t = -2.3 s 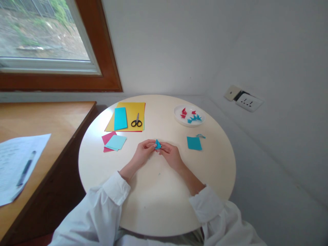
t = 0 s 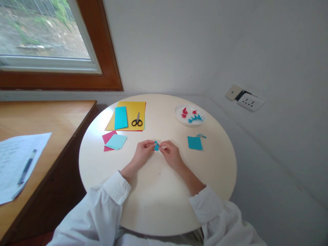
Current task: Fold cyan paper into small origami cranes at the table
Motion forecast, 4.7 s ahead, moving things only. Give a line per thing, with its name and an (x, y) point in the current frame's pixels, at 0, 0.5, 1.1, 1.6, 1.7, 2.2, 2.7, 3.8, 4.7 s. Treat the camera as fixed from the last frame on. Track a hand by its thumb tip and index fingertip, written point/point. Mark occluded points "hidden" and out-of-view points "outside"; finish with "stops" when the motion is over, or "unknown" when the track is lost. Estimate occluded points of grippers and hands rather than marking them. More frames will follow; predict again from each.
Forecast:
right hand: (159, 148)/(158, 148) (159, 146)/(160, 147) (159, 146)/(160, 146) (159, 146)/(159, 148) (159, 146)/(159, 146) (161, 145)/(161, 142) (161, 146)/(162, 144) (160, 146)/(160, 146) (160, 145)/(162, 142)

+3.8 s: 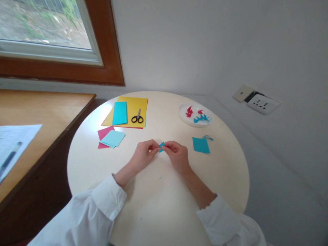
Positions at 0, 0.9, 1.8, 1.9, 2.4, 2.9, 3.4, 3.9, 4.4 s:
left hand: (160, 148)/(159, 152) (162, 148)/(157, 150) (157, 148)/(160, 149) (158, 147)/(161, 148) (159, 149)/(164, 145) (162, 147)/(166, 144) (163, 147)/(162, 145) (162, 146)/(161, 147) (162, 146)/(158, 145)

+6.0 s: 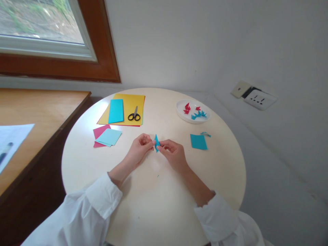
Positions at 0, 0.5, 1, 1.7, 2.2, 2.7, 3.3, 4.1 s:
left hand: (158, 143)/(151, 144) (159, 143)/(156, 143) (158, 142)/(155, 143) (157, 141)/(153, 139) (156, 141)/(154, 139) (157, 140)/(156, 141) (159, 143)/(157, 145) (159, 143)/(157, 147)

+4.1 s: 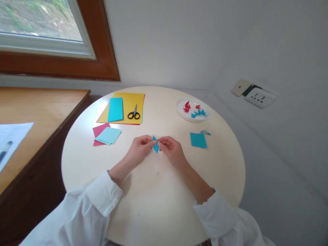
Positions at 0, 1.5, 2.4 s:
right hand: (156, 145)/(159, 142) (163, 138)/(160, 134) (160, 142)/(160, 141)

